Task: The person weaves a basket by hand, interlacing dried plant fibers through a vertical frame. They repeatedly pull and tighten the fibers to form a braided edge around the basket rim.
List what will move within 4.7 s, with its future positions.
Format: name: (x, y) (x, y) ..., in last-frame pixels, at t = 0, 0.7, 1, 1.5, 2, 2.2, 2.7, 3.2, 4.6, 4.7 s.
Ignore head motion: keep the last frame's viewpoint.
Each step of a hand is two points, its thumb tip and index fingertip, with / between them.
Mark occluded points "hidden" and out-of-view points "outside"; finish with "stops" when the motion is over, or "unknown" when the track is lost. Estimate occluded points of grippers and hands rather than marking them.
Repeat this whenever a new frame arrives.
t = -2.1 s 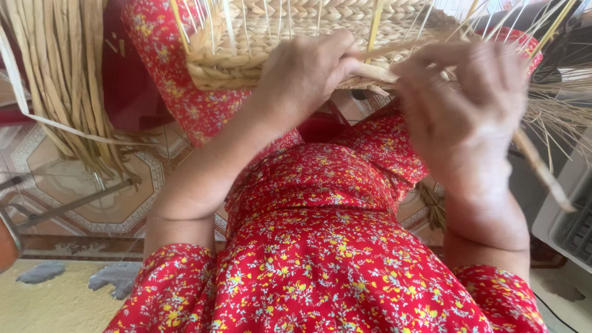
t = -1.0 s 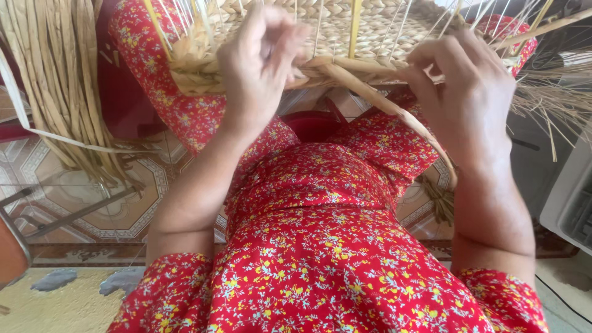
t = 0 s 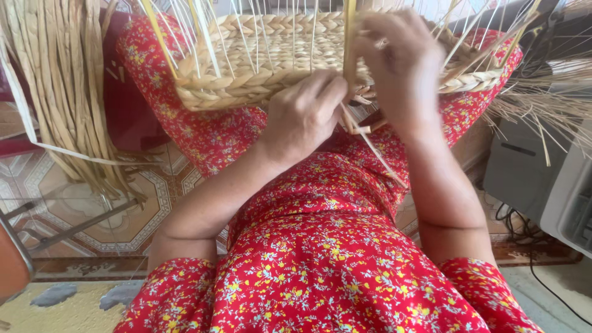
woven basket with yellow frame: (333, 56) (335, 55) (335, 54) (330, 56) (327, 55) (319, 57) (323, 48) (318, 51) (324, 57) (320, 57)
shorter dried fiber strand: (361, 130) (379, 120) (379, 120) (379, 120) (379, 120) (379, 120) (379, 120) (425, 139) (401, 164) (401, 166)
long dried fiber strand: (352, 46) (399, 53) (422, 52) (424, 85) (462, 80) (462, 80) (462, 80) (462, 80) (484, 69) (535, 63)
left hand: (346, 83)/(343, 83) (335, 55)/(337, 55) (325, 48)/(328, 25) (336, 85)/(330, 48) (179, 65)/(123, 43) (167, 70)/(163, 47) (293, 113)/(287, 58) (326, 93)/(348, 67) (359, 55)/(368, 54) (353, 50)/(357, 52)
right hand: (364, 40)/(363, 25) (381, 16)/(382, 27) (432, 34)/(428, 19) (443, 69)/(444, 57) (499, 57)/(497, 55) (473, 71)/(473, 69) (455, 115)/(447, 108) (429, 154)/(431, 128) (403, 81)/(412, 79) (385, 118)/(376, 111)

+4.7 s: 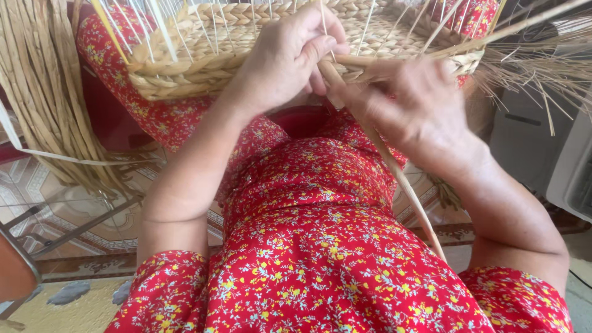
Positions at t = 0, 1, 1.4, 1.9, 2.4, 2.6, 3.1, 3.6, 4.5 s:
shorter dried fiber strand: (388, 159) (414, 33) (419, 61) (428, 53) (415, 73) (410, 80) (400, 96) (374, 167) (418, 155)
long dried fiber strand: (472, 44) (472, 44) (472, 44) (457, 18) (435, 35) (404, 18) (398, 20) (391, 20) (490, 41)
left hand: (334, 35)/(339, 37) (363, 50)/(371, 45) (354, 46)/(355, 50) (366, 34)/(364, 24) (378, 47)/(374, 55) (377, 46)/(372, 43) (370, 49)/(362, 45) (366, 47)/(363, 45) (375, 59)/(379, 47)
right hand: (375, 106)/(364, 100) (400, 44)/(411, 25) (415, 57)/(386, 59) (387, 71)/(390, 58) (446, 43)/(441, 47) (397, 90)/(406, 65) (402, 102)/(412, 77) (395, 119)/(381, 114) (400, 34)/(415, 35)

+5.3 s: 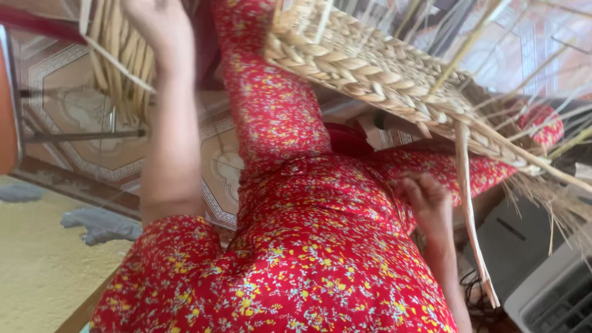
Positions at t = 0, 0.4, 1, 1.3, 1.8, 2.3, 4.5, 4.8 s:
thick dried fiber strand: hidden hidden hidden hidden outside (422, 144) (544, 247) (520, 185)
right hand: (406, 173)/(399, 170) (386, 160)/(379, 150) (378, 157)/(373, 148) (376, 156)/(371, 146) (434, 139)/(446, 104) (479, 156)/(468, 132) (530, 228)/(556, 213) (461, 181)/(482, 164)

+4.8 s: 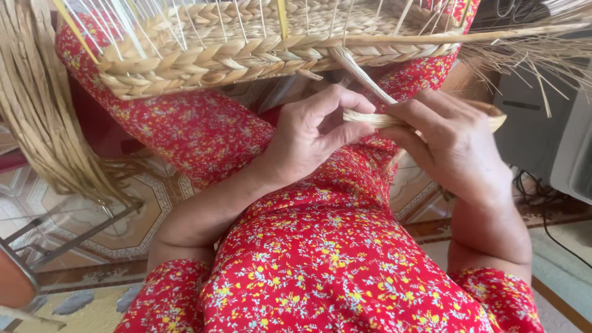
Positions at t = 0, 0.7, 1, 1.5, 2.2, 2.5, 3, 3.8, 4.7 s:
woven basket with yellow frame: (278, 39) (310, 42) (315, 38) (319, 40) (320, 43) (326, 42) (322, 42) (329, 38) (330, 40)
shorter dried fiber strand: (379, 93) (379, 93) (379, 93) (408, 140) (410, 71) (427, 93) (444, 99) (445, 85) (428, 110)
long dried fiber strand: (472, 38) (500, 53) (507, 41) (502, 35) (425, 28) (433, 35) (499, 44) hidden hidden
thick dried fiber strand: (435, 118) (471, 91) (484, 97) (394, 73) (450, 69) (502, 87) (420, 128) (478, 81) (494, 105)
left hand: (364, 133)/(364, 108) (355, 65)/(356, 47) (366, 55)/(364, 53) (362, 63)/(359, 58) (387, 53)/(382, 51) (380, 50)/(383, 35) (392, 47)/(394, 47) (410, 80)/(416, 58) (418, 53)/(426, 48)
right hand: (386, 136)/(394, 111) (408, 74)/(415, 69) (393, 57)/(401, 50) (380, 56)/(391, 50) (442, 79)/(437, 70) (407, 51)/(411, 49) (432, 53)/(439, 48) (475, 97)/(479, 81) (447, 82)/(467, 63)

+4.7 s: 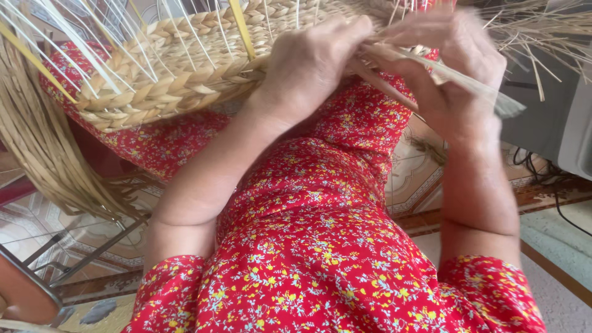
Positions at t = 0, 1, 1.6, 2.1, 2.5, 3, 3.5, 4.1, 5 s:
shorter dried fiber strand: (393, 93) (385, 96) (430, 73) (423, 77) (421, 79) (421, 47) (417, 69) (412, 93) (405, 95)
long dried fiber strand: hidden (451, 24) (421, 24) hidden hidden hidden hidden hidden hidden
thick dried fiber strand: (453, 79) (422, 60) (401, 106) (399, 122) (400, 120) (421, 59) (459, 25) (478, 73) (456, 45)
left hand: (364, 35)/(370, 28) (357, 34)/(360, 29) (364, 44)/(359, 43) (377, 47)/(379, 45) (362, 47)/(354, 32) (396, 53)/(388, 39) (375, 47)/(370, 37) (379, 51)/(375, 47) (376, 30)/(375, 26)
right hand: (390, 67)/(409, 40) (383, 91)/(401, 78) (393, 44)/(394, 40) (426, 46)/(447, 37) (433, 73)/(442, 73) (435, 73)/(438, 58) (408, 39)/(403, 32) (404, 22)/(401, 24) (449, 57)/(449, 40)

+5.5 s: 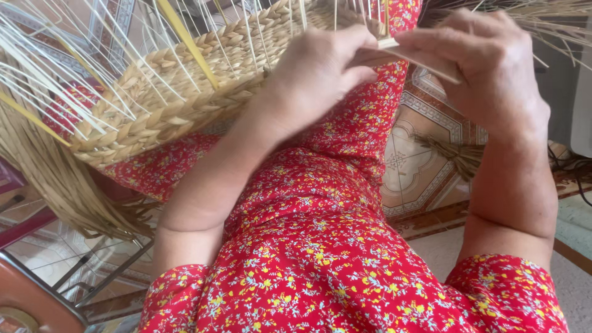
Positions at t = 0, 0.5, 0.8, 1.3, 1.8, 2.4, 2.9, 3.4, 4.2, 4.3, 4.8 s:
woven basket with yellow frame: (220, 76) (224, 77) (221, 79) (213, 75) (221, 70) (218, 54) (216, 43) (213, 43) (210, 45) (211, 46) (210, 55)
shorter dried fiber strand: (379, 59) (395, 47) (406, 39) (382, 35) hidden hidden (406, 59) (412, 55) (412, 55) (406, 44) hidden
thick dried fiber strand: (439, 67) (394, 62) (410, 88) (406, 74) (444, 43) outside outside outside (512, 13) (538, 8) (506, 13)
left hand: (375, 48)/(373, 41) (363, 37)/(361, 30) (373, 33)/(370, 34) (351, 28)/(342, 13) (413, 38)/(405, 23) (392, 21)/(382, 33) (385, 29)/(370, 42) outside/(372, 8) (364, 13)/(383, 7) (358, 10)/outside outside
right hand: (413, 52)/(404, 37) (384, 22)/(378, 20) (396, 48)/(407, 32) (408, 33)/(410, 28) (468, 58)/(470, 41) outside (424, 9)/outside outside (502, 29)/(508, 17) (399, 67)/(431, 28) outside

